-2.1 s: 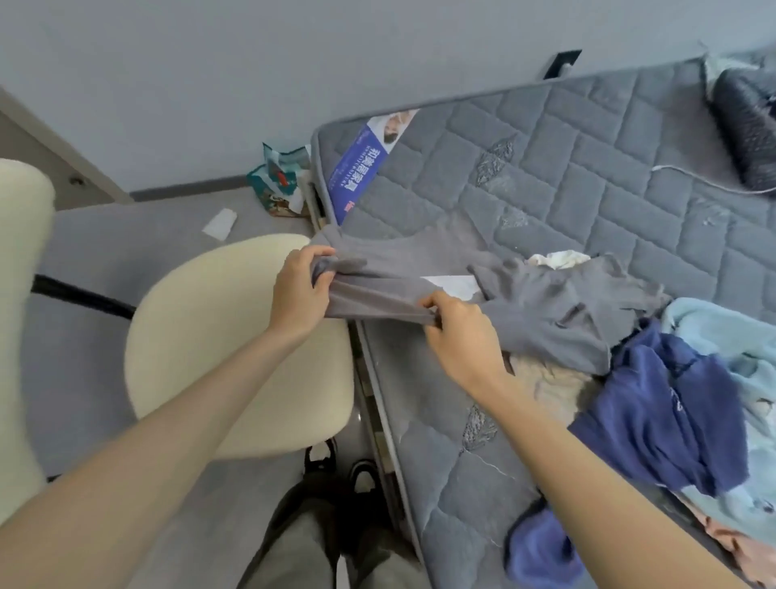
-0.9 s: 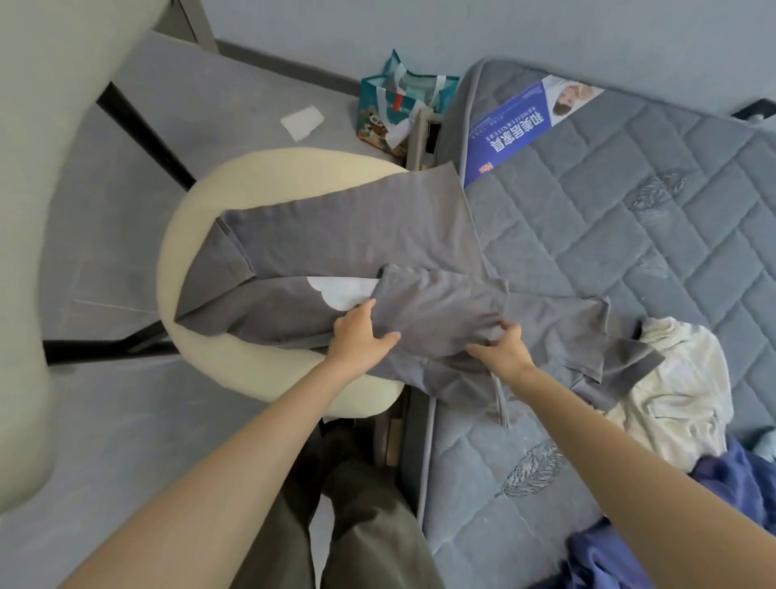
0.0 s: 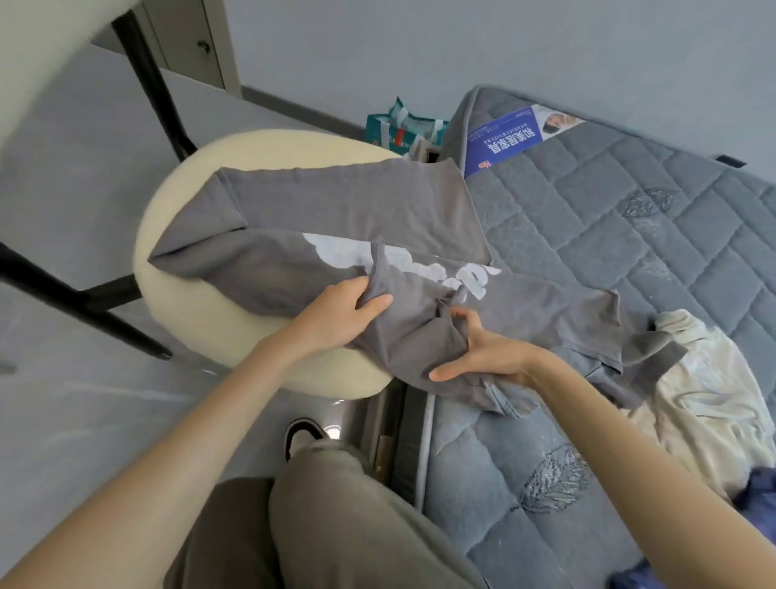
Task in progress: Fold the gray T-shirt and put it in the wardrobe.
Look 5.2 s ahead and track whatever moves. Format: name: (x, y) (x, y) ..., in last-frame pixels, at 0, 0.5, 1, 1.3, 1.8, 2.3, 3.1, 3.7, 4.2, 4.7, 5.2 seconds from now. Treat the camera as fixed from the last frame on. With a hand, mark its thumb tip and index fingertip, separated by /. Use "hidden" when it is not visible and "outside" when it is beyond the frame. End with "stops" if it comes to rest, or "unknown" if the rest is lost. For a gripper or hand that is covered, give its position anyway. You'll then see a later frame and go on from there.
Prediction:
gray printed T-shirt: (382, 273) (454, 379) (444, 502) (441, 528) (431, 535) (423, 515) outside (389, 455) (427, 480) (416, 472) (449, 502)
left hand: (389, 295)/(378, 306) (351, 359)/(326, 392) (286, 482)/(249, 486) (270, 485)/(239, 519) outside/(422, 571) outside outside (547, 518)/(542, 470) (546, 495)/(544, 456) (572, 465)/(596, 417) (475, 418)/(506, 433)
right hand: (430, 374)/(443, 317) (447, 487)/(424, 451) outside outside (530, 582)/(507, 583) (531, 539)/(497, 499) outside/(534, 586) (627, 443)/(677, 438) (680, 459)/(664, 426) (627, 512)/(632, 490) (623, 525)/(636, 537)

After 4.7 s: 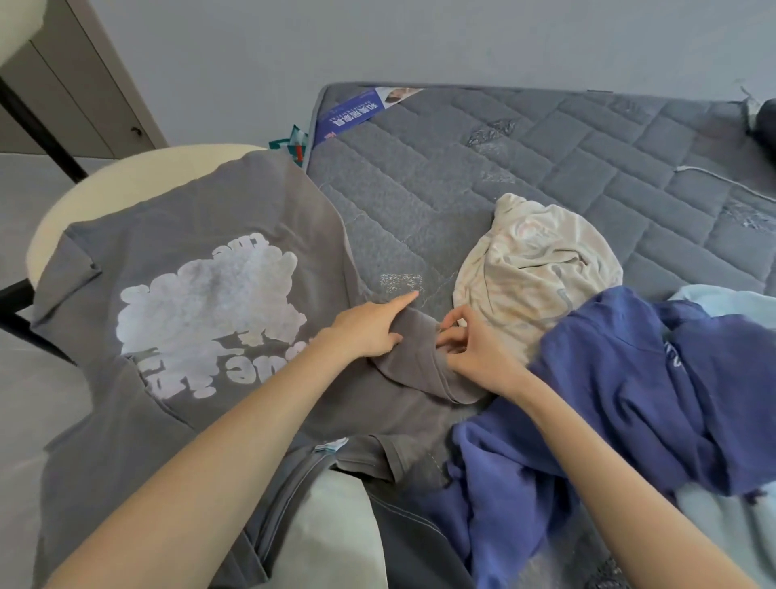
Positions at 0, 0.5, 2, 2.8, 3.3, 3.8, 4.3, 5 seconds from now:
gray printed T-shirt: (224, 346) (226, 345) (175, 405) (156, 365) (180, 298) (198, 287) (183, 291) (156, 254)
left hand: (400, 333)/(417, 287) (280, 296)/(295, 294) outside/(158, 474) (86, 497)/(100, 492) (67, 316)/(79, 330) (204, 319)/(198, 301) (163, 386)/(160, 328) outside/(26, 285)
right hand: (454, 359)/(443, 333) (410, 347)/(408, 346) (381, 373)/(364, 360) (306, 291)/(324, 310) (271, 229)/(271, 239) (295, 263)/(306, 239) (306, 353)/(278, 302) (297, 166)/(281, 174)

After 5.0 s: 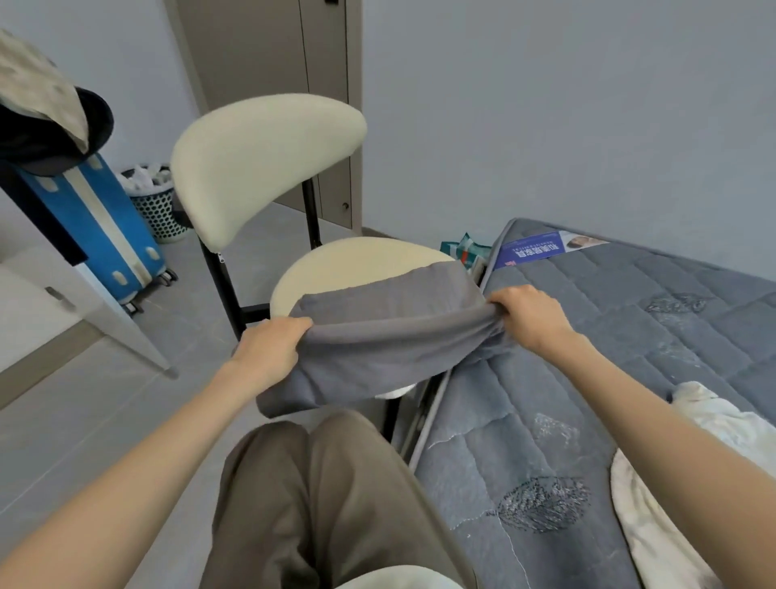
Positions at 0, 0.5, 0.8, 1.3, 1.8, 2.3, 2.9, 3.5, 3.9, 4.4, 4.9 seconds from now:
gray printed T-shirt: (388, 340) (411, 149) (452, 176) (448, 342) (433, 358) (419, 339) (417, 340) (424, 338) (421, 336) (408, 339) (364, 322)
left hand: (283, 339)/(305, 333) (301, 73)/(334, 41) (338, 141)/(362, 121) (334, 360)/(351, 368) (318, 320)/(316, 325) (328, 277)/(324, 283) (394, 300)/(391, 285) (398, 301)/(398, 282) (416, 303)/(422, 290) (376, 302)/(376, 296) (322, 293)/(315, 294)
right hand: (511, 308)/(493, 307) (577, 70)/(547, 51) (602, 171)/(574, 142) (572, 421)/(556, 424) (554, 367)/(561, 376) (510, 286)/(514, 293) (438, 311)/(439, 292) (481, 334)/(489, 317) (472, 374)/(466, 342) (459, 366)/(456, 336) (412, 311)/(412, 312)

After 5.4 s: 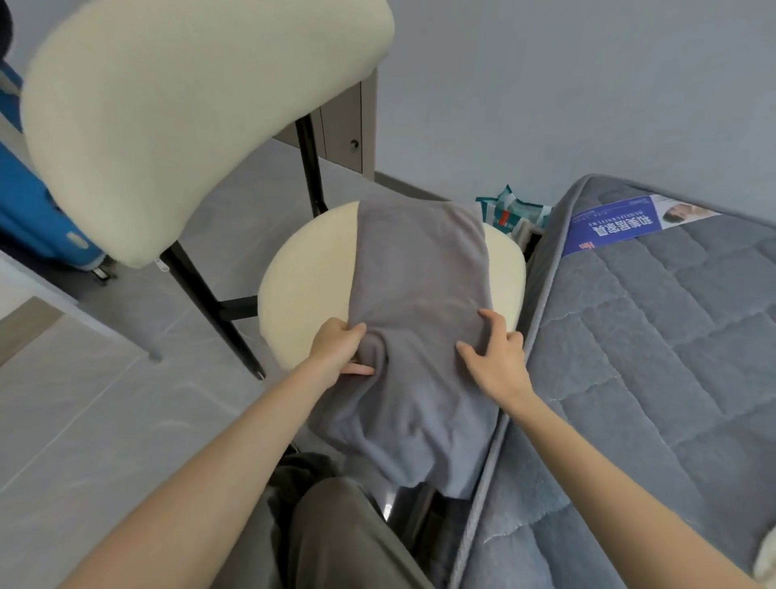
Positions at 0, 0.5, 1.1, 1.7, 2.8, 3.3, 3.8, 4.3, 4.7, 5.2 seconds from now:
gray printed T-shirt: (416, 340) (416, 355) (425, 387) (427, 351) (416, 315) (415, 313) (416, 316) (421, 373) (418, 338) (413, 327)
left hand: (362, 322)/(355, 335) (352, 377)/(333, 376) (344, 414)/(367, 405) (338, 355)/(349, 355) (342, 323)/(332, 326) (408, 342)/(394, 301) (383, 396)/(389, 340) (347, 380)/(354, 367) (343, 294)/(334, 296) (348, 284)/(350, 294)
right hand: (459, 343)/(480, 311) (489, 388)/(501, 349) (509, 418)/(492, 416) (529, 379)/(515, 375) (502, 317)/(502, 306) (444, 342)/(444, 305) (479, 395)/(453, 345) (511, 381)/(525, 400) (520, 304)/(506, 320) (470, 296)/(483, 295)

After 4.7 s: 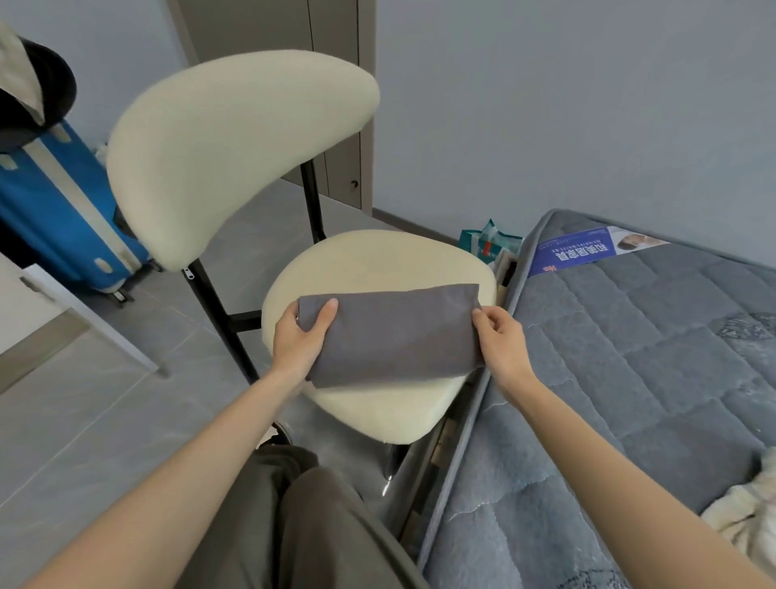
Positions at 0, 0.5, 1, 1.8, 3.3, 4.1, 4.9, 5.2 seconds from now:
gray printed T-shirt: (393, 336) (393, 335) (392, 345) (394, 342) outside hidden hidden hidden
left hand: (331, 298)/(324, 301) (338, 295)/(340, 303) (379, 325)/(384, 308) (369, 325)/(327, 302) outside unknown
right hand: (477, 309)/(467, 323) (440, 306)/(453, 306) (403, 327)/(402, 304) (408, 334)/(442, 314) outside unknown

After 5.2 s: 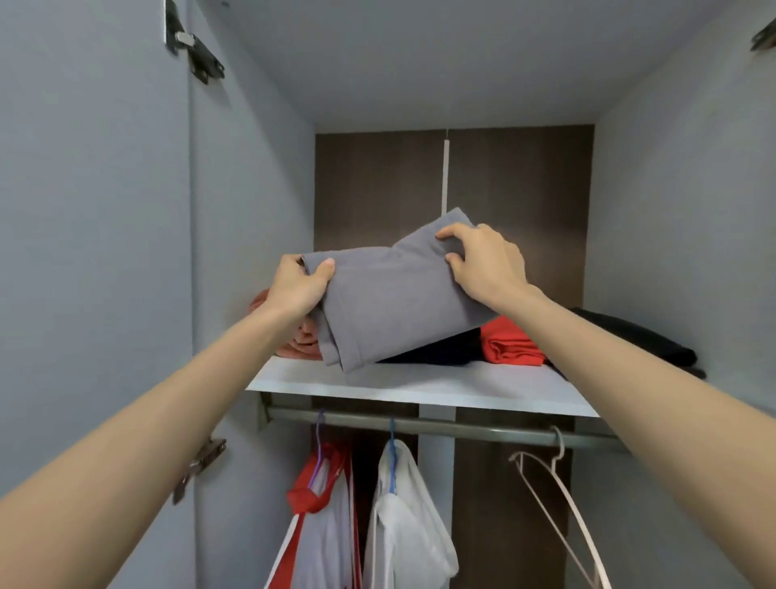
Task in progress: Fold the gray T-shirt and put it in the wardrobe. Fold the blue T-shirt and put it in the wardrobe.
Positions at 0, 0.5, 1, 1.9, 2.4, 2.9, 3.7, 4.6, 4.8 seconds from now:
gray printed T-shirt: (394, 298) (327, 258) (322, 287) (310, 287) (310, 287) (310, 287) hidden hidden hidden
left hand: (329, 255)/(331, 264) (286, 239)/(278, 242) (303, 251)/(302, 251) (330, 276)/(332, 266) (395, 346)/(397, 326) outside unknown
right hand: (451, 250)/(440, 233) (356, 225)/(339, 220) (303, 268)/(306, 275) (375, 265)/(365, 257) (467, 344)/(454, 333) outside unknown

